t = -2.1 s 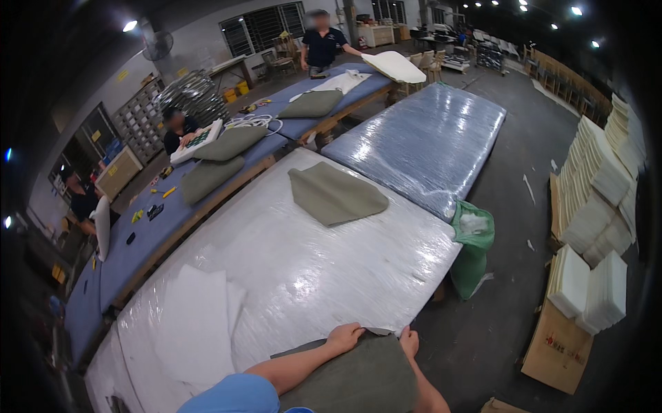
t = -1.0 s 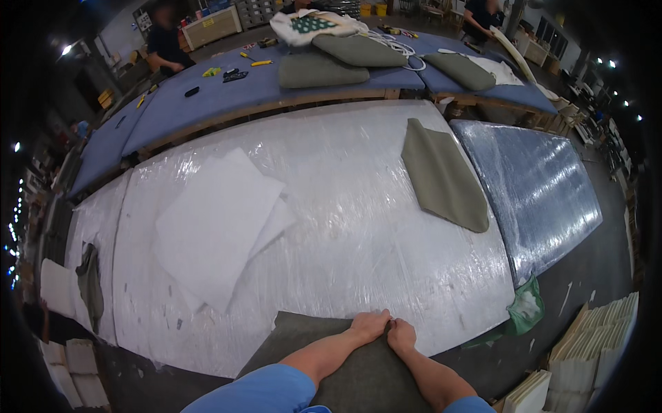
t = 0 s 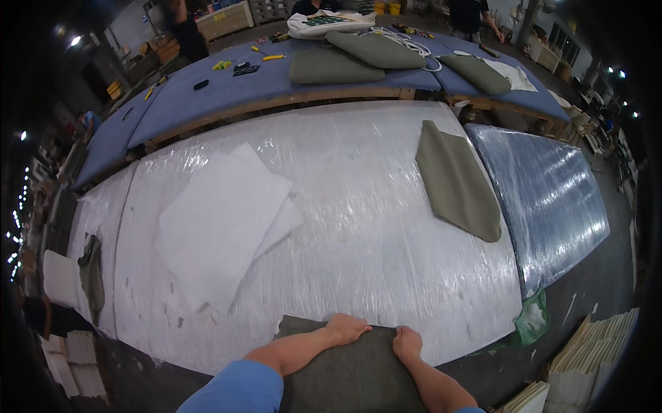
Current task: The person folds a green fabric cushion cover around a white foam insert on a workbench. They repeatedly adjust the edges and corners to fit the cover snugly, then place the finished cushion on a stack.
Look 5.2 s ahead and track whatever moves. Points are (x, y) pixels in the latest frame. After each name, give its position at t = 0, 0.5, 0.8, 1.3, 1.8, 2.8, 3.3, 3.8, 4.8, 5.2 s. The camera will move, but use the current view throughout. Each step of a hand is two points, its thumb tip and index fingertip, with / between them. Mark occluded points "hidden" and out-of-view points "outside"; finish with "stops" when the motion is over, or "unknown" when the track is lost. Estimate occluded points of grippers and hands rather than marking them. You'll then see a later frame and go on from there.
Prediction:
green fabric cushion with white foam insert: (341, 377) (344, 375) (346, 374) (347, 378) (344, 369) (325, 380) (364, 382) (351, 386) (360, 384) (374, 384)
left hand: (372, 329)/(360, 329) (373, 327)/(361, 328) (373, 326)/(362, 328) (375, 328)/(363, 328) (373, 329)/(360, 325) (281, 355)/(281, 337) (278, 398)/(285, 385) (290, 397)/(291, 385) (312, 403)/(307, 395) (319, 403)/(318, 393)
right hand: (397, 329)/(399, 333) (399, 327)/(400, 331) (400, 327)/(401, 330) (401, 327)/(402, 332) (399, 326)/(401, 330) (397, 326)/(398, 330) (367, 323)/(373, 321) (344, 344)/(347, 337) (324, 373)/(327, 365) (326, 377)/(328, 370)

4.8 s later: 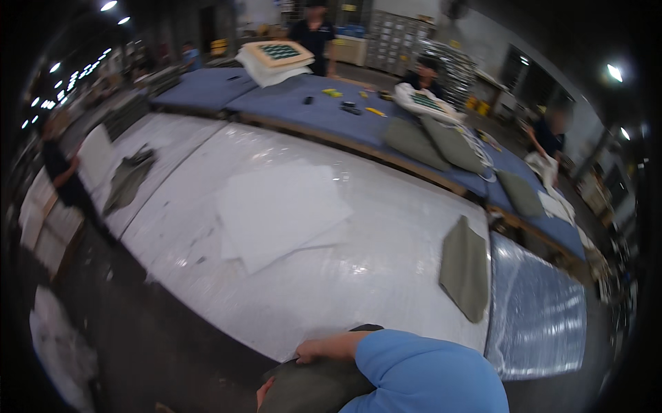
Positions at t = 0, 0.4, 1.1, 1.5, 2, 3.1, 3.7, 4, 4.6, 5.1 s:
green fabric cushion with white foam insert: (323, 384) (332, 390) (345, 387) (357, 373) (364, 349) (357, 364) (361, 364) (366, 368) (378, 370) (377, 375)
left hand: (276, 379)/(274, 372) (281, 382)/(283, 376) (287, 386)/(290, 379) (336, 375)/(341, 366) (341, 371)/(338, 361) (318, 392)/(320, 388) (305, 391)/(320, 383) (310, 392)/(325, 383) (313, 389)/(331, 385) (308, 382)/(324, 380)
right hand: (297, 362)/(302, 358) (295, 368)/(298, 364) (298, 363)/(300, 359) (297, 358)/(306, 354) (320, 345)/(334, 343) (299, 375)/(310, 368) (300, 384)/(307, 370) (301, 382)/(306, 376) stops

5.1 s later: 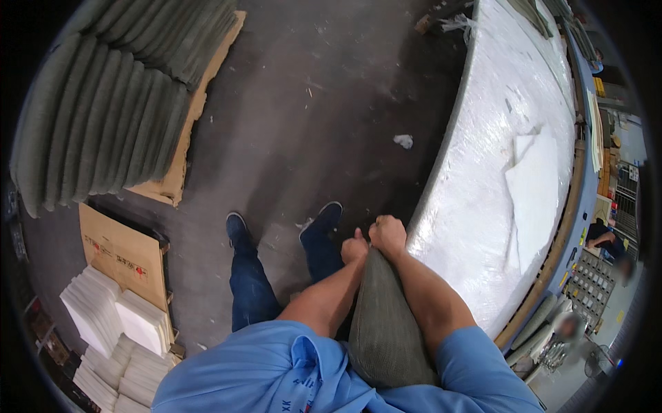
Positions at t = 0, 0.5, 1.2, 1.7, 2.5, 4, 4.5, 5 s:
green fabric cushion with white foam insert: (386, 322) (364, 326) (424, 340) (397, 346) (483, 366) (443, 312) (436, 312) (436, 311)
left hand: (358, 227)/(359, 244) (385, 267)/(378, 262) (377, 248)/(373, 257) (309, 246)/(300, 221) (209, 189)/(212, 180) (383, 257)/(386, 247) (372, 245)/(374, 242) (377, 260)/(380, 258)
right hand: (377, 226)/(378, 228) (364, 218)/(369, 222) (510, 377)/(524, 380) (416, 390)/(418, 391) (472, 395)/(515, 375) (486, 314)/(480, 287) (396, 242)/(406, 241) (402, 244)/(404, 251)

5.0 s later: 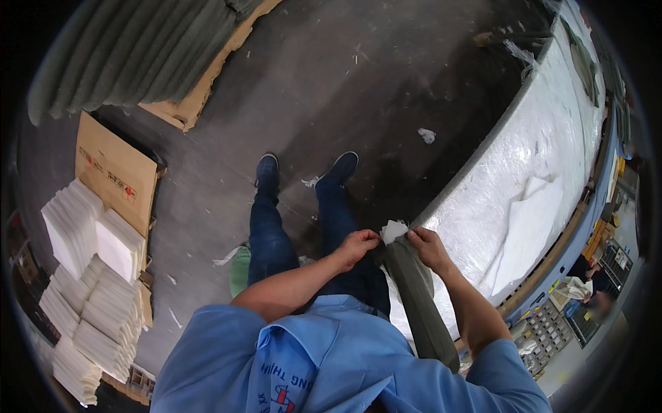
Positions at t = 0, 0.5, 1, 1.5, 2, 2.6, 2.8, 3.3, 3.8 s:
green fabric cushion with white foam insert: (420, 301) (421, 300) (415, 300) (403, 307) (372, 313) (364, 305) (360, 295) stops
left hand: (380, 240)/(382, 239) (374, 223)/(379, 231) (365, 209)/(371, 221) (360, 207)/(364, 222) (398, 266)/(384, 245) (400, 250)/(394, 235) (396, 237)/(387, 235) unknown
right hand: (408, 233)/(406, 238) (390, 217)/(402, 232) (388, 207)/(394, 214) (387, 205)/(388, 209) (389, 202)/(393, 212) (413, 265)/(409, 269) (409, 263)/(403, 268) (415, 262)/(410, 267) (412, 256)/(406, 257)

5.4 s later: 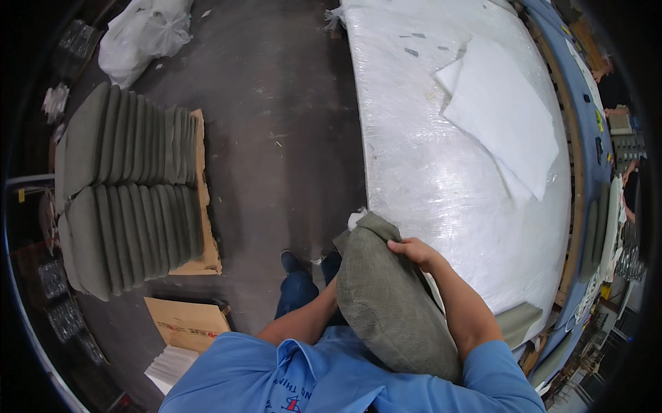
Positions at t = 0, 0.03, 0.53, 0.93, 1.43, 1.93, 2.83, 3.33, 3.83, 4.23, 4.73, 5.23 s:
green fabric cushion with white foam insert: (391, 301) (394, 302) (401, 303) (395, 300) (392, 303) (397, 295) (422, 301) (407, 305) (402, 308) (374, 320) (385, 365) (416, 376)
right hand: (391, 242)/(390, 248) (390, 242)/(390, 249) (390, 237)/(396, 249) (393, 234)/(400, 247) (382, 228)/(389, 238) (371, 212)/(381, 224) (362, 236)/(374, 241) (348, 249)/(355, 243) (349, 241)/(353, 240) (346, 239)/(351, 238) (435, 286)/(442, 278) outside/(469, 395)

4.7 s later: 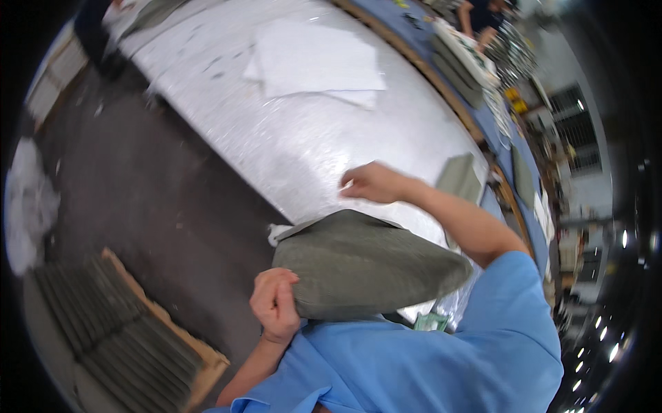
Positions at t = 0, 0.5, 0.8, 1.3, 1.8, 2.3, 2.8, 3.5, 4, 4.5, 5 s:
green fabric cushion with white foam insert: (364, 265) (398, 253) (414, 236) (402, 233) (383, 226) (377, 211) (450, 184) (420, 179) (415, 193) (407, 223) (384, 226)
left hand: (285, 281)/(293, 280) (282, 229)/(289, 232) (367, 249)/(368, 215) (419, 255)/(422, 212) (414, 229)/(413, 191) (407, 209)/(415, 176) (384, 205)/(410, 160) (400, 213)/(408, 167) (449, 189)/(453, 155) (443, 198)/(432, 189) (381, 163)/(357, 174)
right hand: (345, 194)/(347, 188) (481, 241)/(462, 232) (470, 210)/(447, 208) (420, 223)/(402, 226) (397, 240)/(394, 240) (381, 244)/(371, 243) (482, 207)/(478, 198) (447, 175)/(459, 172) (475, 159)/(469, 152) (475, 234)/(467, 223) (424, 266)/(410, 261)

